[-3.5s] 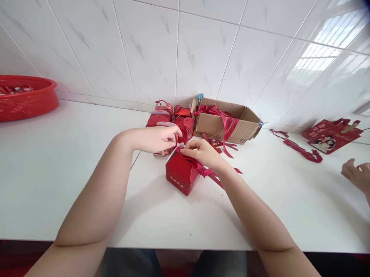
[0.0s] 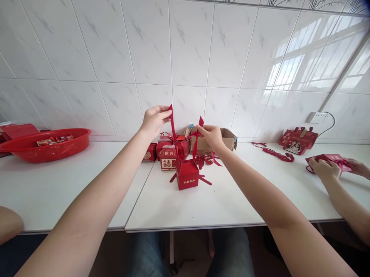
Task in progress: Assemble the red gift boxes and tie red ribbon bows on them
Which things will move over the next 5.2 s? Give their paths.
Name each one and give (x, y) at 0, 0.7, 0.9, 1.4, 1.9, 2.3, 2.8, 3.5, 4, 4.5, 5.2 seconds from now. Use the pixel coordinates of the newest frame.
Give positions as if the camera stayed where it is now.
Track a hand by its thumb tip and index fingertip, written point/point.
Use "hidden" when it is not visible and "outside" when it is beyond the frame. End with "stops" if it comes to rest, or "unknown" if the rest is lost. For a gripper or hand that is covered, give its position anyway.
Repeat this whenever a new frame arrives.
red satin ribbon: (184, 159) (179, 158) (181, 159) (186, 160) (185, 159) (184, 160) (183, 159) (188, 158) (187, 159) (188, 159) (190, 140)
left hand: (172, 113)/(170, 109) (175, 112)/(172, 111) (175, 112)/(173, 111) (172, 110)/(170, 109) (176, 112)/(173, 111) (178, 110)/(177, 110) (181, 115)/(179, 115) (182, 111)/(179, 110) (184, 112)/(182, 112) (180, 114)/(178, 115) (192, 118)/(190, 115)
right hand: (196, 126)/(197, 133) (199, 168)/(203, 174) (201, 163)/(198, 169) (202, 138)/(208, 141) (195, 138)/(195, 139) (193, 126)/(192, 126) (194, 120)/(194, 122) (197, 115)/(198, 120) (194, 115)/(194, 119) (195, 116)/(195, 121) (186, 120)/(187, 125)

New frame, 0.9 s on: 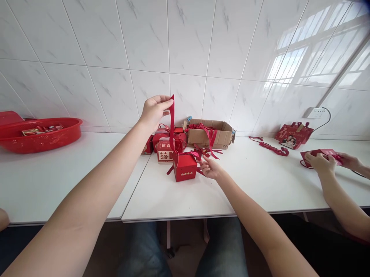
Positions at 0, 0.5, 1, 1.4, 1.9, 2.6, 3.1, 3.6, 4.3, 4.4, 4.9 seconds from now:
red satin ribbon: (179, 152) (184, 152) (183, 152) (182, 153) (181, 151) (186, 151) (185, 152) (187, 152) (188, 132) stops
left hand: (173, 102)/(171, 101) (171, 99)/(169, 98) (175, 101)/(172, 101) (177, 100)/(175, 100) (180, 105)/(178, 105) (181, 100)/(178, 100) (183, 102)/(181, 102) (179, 104)/(177, 105) (192, 109)/(189, 106) (192, 110)/(189, 106) (191, 123)/(187, 118)
right hand: (198, 156)/(195, 162) (202, 130)/(206, 133) (194, 131)/(193, 131) (193, 117)/(191, 118) (193, 111)/(194, 114) (197, 105)/(198, 111) (194, 105)/(194, 111) (195, 107)/(195, 112) (186, 111)/(187, 116) (184, 113)/(187, 119) (189, 114)/(189, 116)

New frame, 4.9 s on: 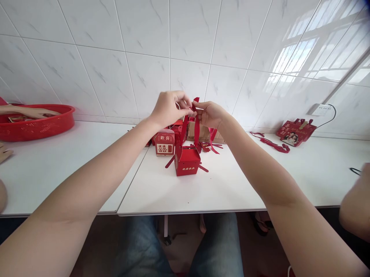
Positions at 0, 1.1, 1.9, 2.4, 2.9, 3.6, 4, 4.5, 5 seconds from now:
red satin ribbon: (191, 125) (189, 127) (188, 151) (189, 151) (189, 151) (189, 155) (190, 155) (191, 155) (195, 156)
left hand: (193, 113)/(189, 107) (187, 109)/(189, 114) (152, 148)/(150, 151) (159, 145)/(153, 142) (185, 152)/(186, 148) (184, 155)/(180, 156) (182, 152)/(178, 157) (181, 152)/(177, 157) (183, 155)/(179, 159)
right hand: (191, 104)/(190, 105) (198, 117)/(194, 121) (226, 153)/(225, 156) (221, 144)/(223, 139) (194, 160)/(190, 146) (196, 154)/(197, 156) (198, 154)/(201, 157) (200, 150)/(204, 158) (205, 155)/(202, 154)

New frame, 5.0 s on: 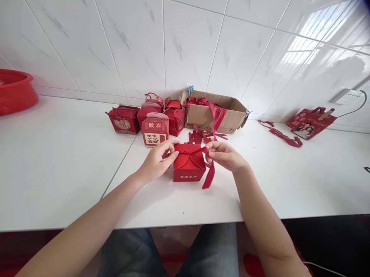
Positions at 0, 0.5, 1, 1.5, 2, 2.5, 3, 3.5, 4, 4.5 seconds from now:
red gift box with gold lettering: (189, 164) (190, 165) (190, 165) (190, 164) (190, 165) (187, 168) (187, 168) (187, 167) (186, 166) (184, 170)
red satin ribbon: (194, 152) (195, 150) (196, 149) (193, 147) (189, 148) (189, 146) (189, 147) (189, 149) stops
left hand: (178, 152)/(172, 157) (194, 140)/(191, 141) (203, 137)/(199, 145) (192, 133)/(187, 140) (187, 148)/(183, 150) (196, 126)/(191, 128) (189, 144)/(185, 148) (190, 152)/(186, 146) (188, 151)/(184, 144) (190, 149)/(187, 143)
right hand: (208, 154)/(205, 152) (204, 152)/(194, 142) (197, 149)/(197, 146) (195, 147)/(197, 151) (193, 146)/(191, 153) (190, 146)/(191, 157) (189, 148)/(198, 142) (189, 149)/(189, 152) (188, 154)/(189, 154) (189, 150)/(187, 159)

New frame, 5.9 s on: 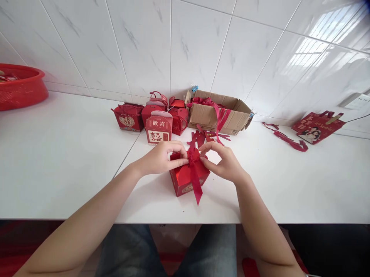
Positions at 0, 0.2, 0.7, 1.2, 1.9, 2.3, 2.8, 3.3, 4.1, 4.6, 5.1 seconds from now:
left hand: (188, 161)/(186, 163) (189, 161)/(186, 163) (186, 160)/(186, 161) (185, 156)/(191, 154) (186, 155)/(188, 158) (183, 153)/(186, 155) (188, 162)/(187, 161) (190, 160)/(186, 161) (191, 159)/(187, 163) (191, 155)/(184, 162) (189, 159)/(181, 161)
right hand: (203, 159)/(199, 154) (209, 170)/(207, 166) (197, 157)/(190, 152) (205, 161)/(189, 163) (206, 161)/(191, 161) (202, 164)/(189, 161) (200, 165)/(195, 153) (200, 164)/(202, 159) (202, 156)/(200, 152) (207, 162)/(193, 160) (203, 163)/(194, 155)

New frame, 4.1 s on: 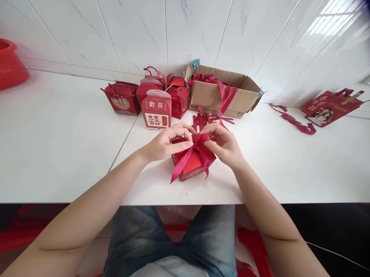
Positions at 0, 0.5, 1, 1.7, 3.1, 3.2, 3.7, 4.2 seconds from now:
red satin ribbon: (195, 148) (194, 147) (194, 148) (191, 154) (190, 156) (190, 157) (192, 158) (195, 155)
left hand: (192, 143)/(188, 148) (192, 139)/(184, 147) (190, 143)/(181, 146) (191, 135)/(189, 142) (190, 140)/(181, 143) (190, 140)/(181, 143) (189, 140)/(181, 144) (188, 140)/(179, 146)
right hand: (204, 139)/(202, 136) (210, 146)/(194, 144) (205, 147)/(196, 138) (206, 151)/(188, 155) (208, 155)/(188, 154) (208, 156)/(189, 155) (208, 158)/(190, 159) (211, 153)/(195, 142)

